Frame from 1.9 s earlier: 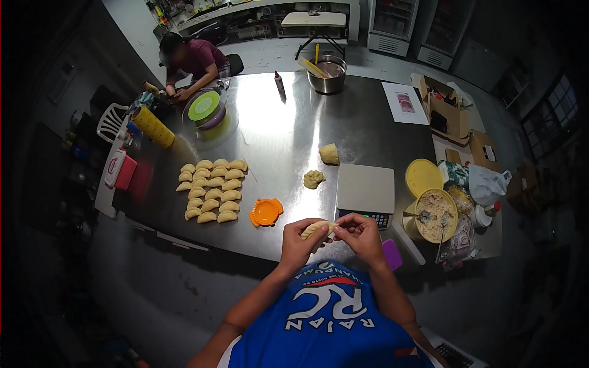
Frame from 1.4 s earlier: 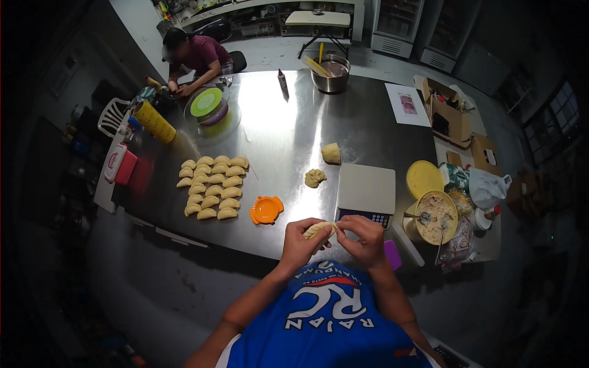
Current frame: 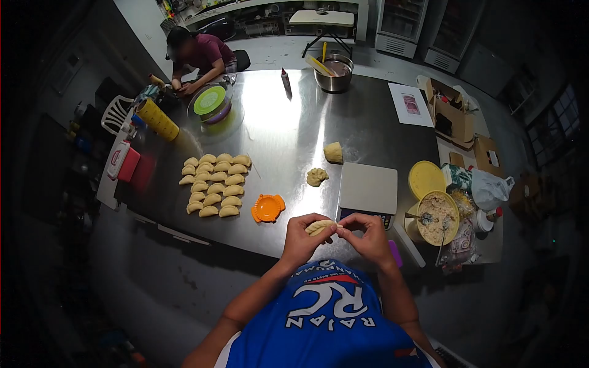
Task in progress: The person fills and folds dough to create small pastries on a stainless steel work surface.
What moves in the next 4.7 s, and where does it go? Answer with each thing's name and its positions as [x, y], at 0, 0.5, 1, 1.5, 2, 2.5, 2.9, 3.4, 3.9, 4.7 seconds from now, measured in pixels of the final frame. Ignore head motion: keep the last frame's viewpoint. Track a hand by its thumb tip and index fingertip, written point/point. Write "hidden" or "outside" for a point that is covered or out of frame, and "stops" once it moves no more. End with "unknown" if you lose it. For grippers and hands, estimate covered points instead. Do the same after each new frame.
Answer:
crimped half-moon pastry: [319, 226] [316, 224] [319, 225] [318, 224] [321, 224] [323, 226] [321, 233] [306, 236] [242, 217] [183, 191]
left hand: [335, 226]/[334, 225] [329, 223]/[328, 222] [332, 223]/[332, 223] [332, 222]/[333, 223] [331, 221]/[334, 222] [331, 227]/[333, 221] [326, 248]/[329, 200] [308, 250]/[316, 208] [237, 223]/[240, 213] [184, 191]/[184, 190]
right hand: [339, 230]/[338, 224] [333, 228]/[333, 223] [342, 227]/[344, 223] [341, 235]/[338, 225] [342, 226]/[340, 223] [337, 227]/[338, 225] [333, 233]/[333, 231] [315, 241]/[317, 232] [250, 221]/[254, 214] [238, 212]/[241, 208]

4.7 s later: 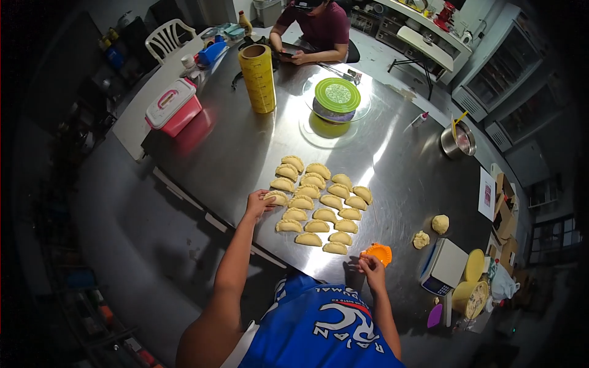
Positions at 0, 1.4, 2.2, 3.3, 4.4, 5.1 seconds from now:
rough ball of dough scraps: [421, 240] [421, 240] [421, 240] [425, 214] [436, 225] [433, 219]
left hand: [276, 197]/[272, 193] [375, 278]/[383, 258] [413, 277]/[428, 254] [422, 219]/[425, 205] [422, 271]/[420, 278] [427, 219]/[430, 210]
right hand: [360, 261]/[360, 255] [377, 298]/[378, 296] [433, 323]/[436, 323] [429, 318]/[438, 318] [431, 295]/[436, 292] [423, 319]/[424, 318]

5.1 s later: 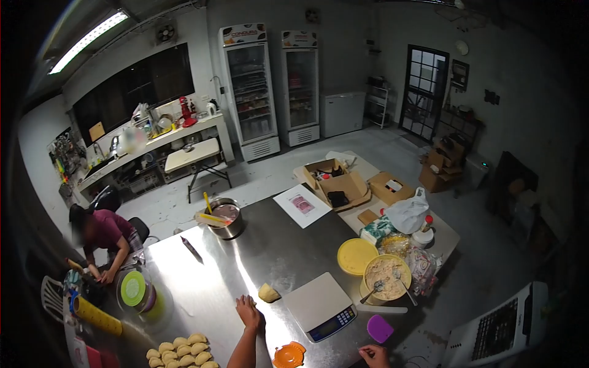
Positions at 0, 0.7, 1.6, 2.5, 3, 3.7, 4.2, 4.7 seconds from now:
orange dumpling mold: [289, 355] [289, 355] [296, 356] [315, 294] stops
purple dough scraper: [379, 328] [378, 327] [378, 326] [377, 338] [381, 352] [321, 365] outside outside
smooth rounded dough chunk: [269, 293] [269, 293] [269, 293] [269, 293] [272, 292] outside outside outside
left hand: [252, 304]/[248, 296] [251, 301]/[248, 303] [315, 364]/[295, 344] [328, 301]/[315, 278] [278, 297]/[270, 287] outside/[271, 365] outside outside
right hand: [362, 351]/[362, 348] [374, 344]/[375, 344] [372, 334]/[386, 316] [377, 341]/[386, 330] [381, 352]/[382, 346] [322, 365]/[321, 357] outside outside

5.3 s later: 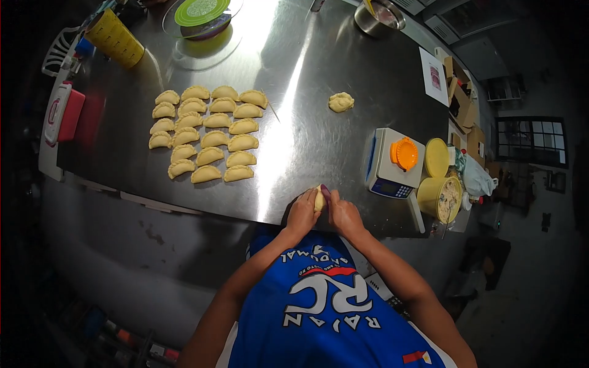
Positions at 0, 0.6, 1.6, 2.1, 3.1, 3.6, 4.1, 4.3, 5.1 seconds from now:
purple dough scraper: [326, 196] [310, 188] [321, 199] [339, 207] [389, 236] [406, 229] [338, 199] [331, 194] [322, 190]
smooth rounded dough chunk: [318, 201] hidden [313, 200] [305, 201] [384, 219] stops
left hand: [319, 212]/[316, 189] [313, 213]/[313, 189] [315, 213]/[313, 191] [311, 214]/[304, 192] [392, 227]/[400, 217] [330, 208]/[351, 203] [323, 210]/[322, 185] [319, 206]/[319, 184] [316, 203]/[317, 185]
right hand: [330, 204]/[335, 200] [317, 190]/[321, 191] [324, 211]/[324, 184] [346, 206]/[353, 188] [395, 238]/[400, 234] [412, 232]/[414, 225] [344, 202]/[350, 195] [334, 201]/[340, 195] [324, 198]/[328, 193]

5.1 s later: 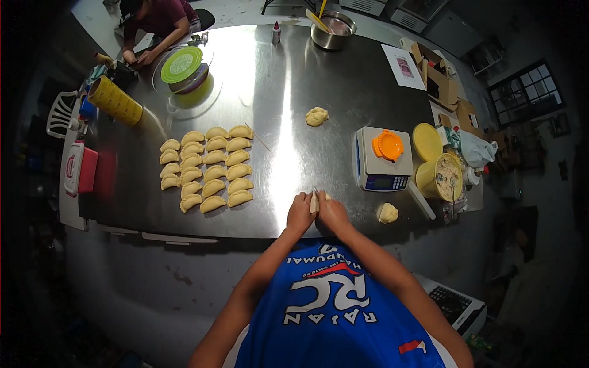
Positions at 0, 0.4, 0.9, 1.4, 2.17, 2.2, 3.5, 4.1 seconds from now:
purple dough scraper: [316, 198] [324, 200] [323, 197] [381, 230] [391, 221] [390, 221] [372, 236] [385, 230]
triangular dough portion: [313, 203] [311, 205] [304, 212] [370, 157] [384, 144] [384, 144] [390, 145] [389, 143]
left hand: [314, 212]/[311, 194] [317, 214]/[312, 197] [310, 222]/[309, 205] [381, 166]/[376, 149] [347, 190]/[344, 174] [342, 196]/[340, 179] [386, 153]/[400, 152] [392, 151]/[399, 148]
right hand: [319, 204]/[322, 199] [329, 200]/[332, 198] [325, 194]/[329, 191] [388, 228]/[387, 225] [396, 219]/[395, 218] [395, 219]/[394, 217] [377, 235]/[380, 232] [390, 228]/[391, 226]

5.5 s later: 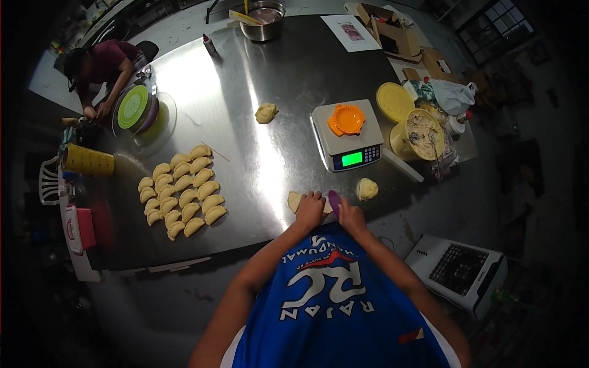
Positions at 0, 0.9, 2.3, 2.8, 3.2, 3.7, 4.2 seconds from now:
purple dough scraper: [334, 204] [363, 206] [330, 196] [320, 187] [357, 202] [362, 205] [362, 201]
triangular dough portion: [325, 205] [347, 120] stops
small dough trimming: hidden [341, 202] [325, 202] [328, 197] [330, 193] [346, 125] [352, 119]
left hand: [326, 213]/[323, 203] [354, 127]/[346, 115] [326, 208]/[323, 200] [322, 207]/[320, 200] [329, 200]/[325, 192] [349, 130]/[344, 125] [337, 173]/[333, 167]
right hand: [337, 209]/[338, 202] [368, 204]/[368, 200] [336, 201]/[338, 196] [326, 192]/[328, 187] [363, 199]/[363, 193] [367, 202]/[366, 198] [368, 198]/[367, 195]

